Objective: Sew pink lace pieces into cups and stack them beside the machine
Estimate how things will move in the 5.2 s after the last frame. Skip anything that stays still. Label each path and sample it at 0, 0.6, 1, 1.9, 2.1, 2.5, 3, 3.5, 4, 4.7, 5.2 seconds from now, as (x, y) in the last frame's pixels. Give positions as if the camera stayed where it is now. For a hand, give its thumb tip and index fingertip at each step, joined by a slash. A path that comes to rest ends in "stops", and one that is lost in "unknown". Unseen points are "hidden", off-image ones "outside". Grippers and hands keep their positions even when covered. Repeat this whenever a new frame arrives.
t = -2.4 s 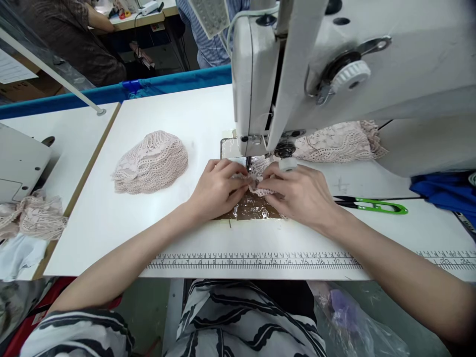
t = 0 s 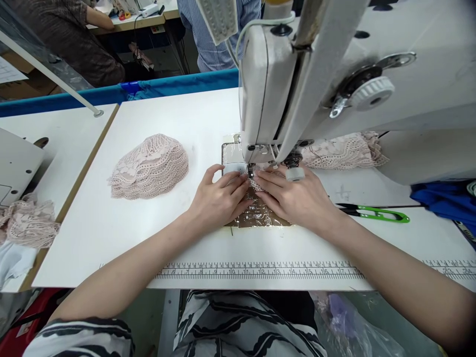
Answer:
pink lace cup piece: (258, 178) (258, 178) (270, 197) (231, 172) (222, 173) (222, 176) (226, 178) (228, 178) (237, 174) (228, 179) (227, 176)
left hand: (251, 196)/(253, 184) (251, 194)/(253, 182) (260, 213)/(252, 206) (247, 193)/(248, 175) (252, 202)/(253, 185) (254, 206)/(252, 187) (249, 212)/(251, 200) (252, 202)/(253, 185) (252, 183)/(249, 179) (244, 204)/(259, 193) (245, 201)/(255, 191)
right hand: (259, 190)/(255, 177) (259, 187)/(256, 172) (273, 178)/(265, 182) (253, 206)/(254, 193) (262, 197)/(255, 191) (265, 196)/(256, 187) (269, 192)/(256, 189) (263, 185)/(254, 188) (259, 174)/(256, 177) (266, 197)/(257, 203) (264, 195)/(257, 198)

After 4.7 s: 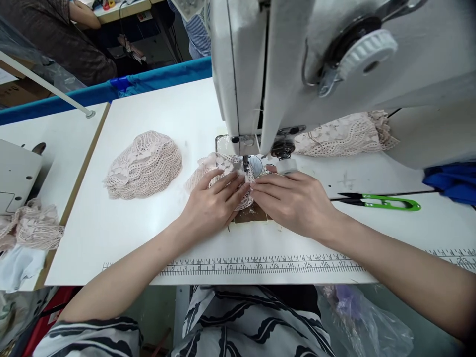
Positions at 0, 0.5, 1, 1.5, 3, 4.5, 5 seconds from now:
pink lace cup piece: (222, 175) (221, 171) (220, 166) (219, 164) (220, 159) (159, 234) (147, 161)
left hand: (240, 199)/(255, 186) (240, 196)/(251, 184) (239, 191)/(249, 176) (236, 191)/(248, 178) (243, 191)/(248, 181) (142, 219)/(141, 226) (121, 143)/(126, 150)
right hand: (262, 191)/(253, 197) (259, 188)/(252, 192) (262, 181)/(251, 184) (256, 186)/(249, 184) (253, 183)/(248, 173) (174, 208)/(182, 207) (156, 131)/(152, 127)

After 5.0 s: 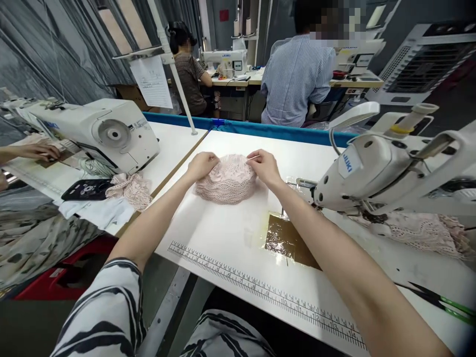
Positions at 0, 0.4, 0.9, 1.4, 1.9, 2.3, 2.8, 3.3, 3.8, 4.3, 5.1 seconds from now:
pink lace cup piece: (420, 233) (420, 233) (420, 233) (420, 233) (421, 223) (418, 225) (357, 287) (323, 284) (321, 267) (322, 271) (322, 277)
left hand: (219, 159)/(217, 164) (213, 159)/(216, 156) (306, 229)/(290, 229) (310, 231)/(300, 232) (313, 234)/(302, 235) (311, 235)/(302, 235) (321, 248)/(320, 260) (325, 251)/(314, 257) (311, 241)/(303, 241) (315, 245)/(307, 244) (315, 252)/(306, 253)
right hand: (248, 161)/(247, 158) (259, 177)/(253, 172) (384, 234)/(363, 227) (385, 227)/(375, 225) (390, 231)/(373, 228) (366, 227)/(352, 230) (385, 292)/(372, 295) (324, 260)/(317, 244) (328, 247)/(323, 243) (328, 251)/(322, 246) (332, 251)/(325, 255)

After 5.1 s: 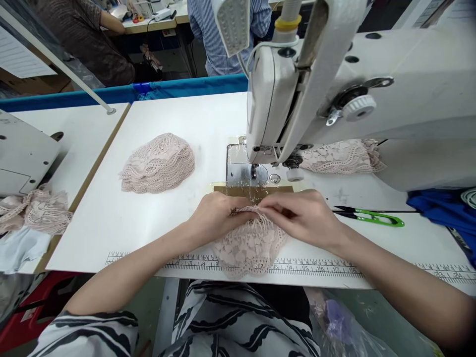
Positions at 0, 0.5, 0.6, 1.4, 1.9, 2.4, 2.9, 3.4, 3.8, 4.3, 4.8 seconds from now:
pink lace cup piece: (249, 239) (256, 223) (257, 222) (257, 212) (256, 211) (258, 206) (256, 193) (257, 186) (259, 183) (256, 192) (257, 186)
left hand: (254, 211)/(248, 214) (251, 206)/(261, 200) (256, 210)/(263, 199) (258, 203)/(259, 187) (257, 203)/(260, 187) (258, 199)/(259, 182) (237, 212)/(244, 214) (260, 193)/(253, 186) (256, 195)/(239, 205) (247, 210)/(259, 200) (245, 202)/(258, 191)
right hand: (262, 208)/(258, 212) (260, 183)/(259, 185) (263, 180)/(265, 182) (265, 187)/(263, 184) (266, 186)/(261, 180) (269, 182)/(265, 178) (274, 206)/(275, 212) (277, 181)/(264, 180) (273, 190)/(267, 194) (277, 201)/(263, 204) (276, 193)/(262, 197)

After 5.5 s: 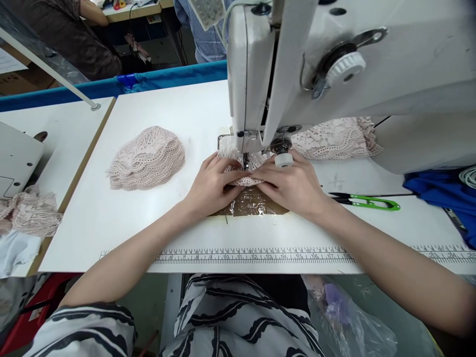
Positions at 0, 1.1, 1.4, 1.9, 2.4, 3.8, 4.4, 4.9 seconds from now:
pink lace cup piece: (247, 169) (249, 163) (250, 164) (248, 165) (249, 165) (244, 165) (243, 161) (242, 158)
left hand: (242, 181)/(249, 174) (238, 174)/(245, 167) (250, 176)/(244, 172) (244, 170)/(244, 168) (244, 172)/(244, 170) (241, 193)/(254, 187) (242, 190)/(253, 183) (243, 180)/(255, 173)
right hand: (259, 174)/(250, 177) (257, 165)/(254, 172) (255, 165)/(253, 171) (257, 163)/(252, 168) (255, 162)/(252, 167) (258, 183)/(251, 187) (258, 182)/(250, 183) (258, 170)/(254, 174)

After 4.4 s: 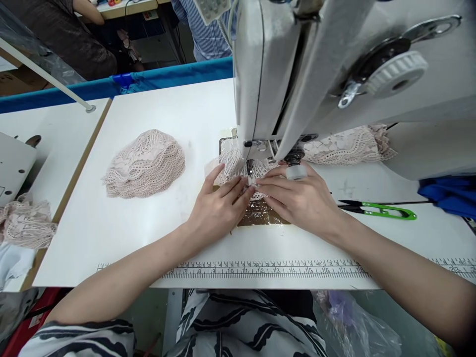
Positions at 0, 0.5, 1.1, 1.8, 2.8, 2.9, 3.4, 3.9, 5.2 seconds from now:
pink lace cup piece: (247, 168) (245, 164) (243, 165) (242, 161) (235, 153) (236, 153) (242, 207) (253, 206) (256, 201)
left hand: (245, 199)/(257, 191) (247, 188)/(259, 180) (248, 198)/(255, 188) (247, 191)/(254, 182) (248, 187)/(252, 175) (245, 184)/(250, 172) (237, 186)/(236, 186) (244, 194)/(252, 181) (250, 196)/(254, 179)
right hand: (264, 190)/(254, 191) (263, 178)/(258, 181) (260, 189)/(255, 184) (260, 185)/(254, 178) (261, 180)/(256, 174) (260, 180)/(258, 175) (265, 191)/(249, 193) (266, 187)/(255, 181) (268, 183)/(260, 176)

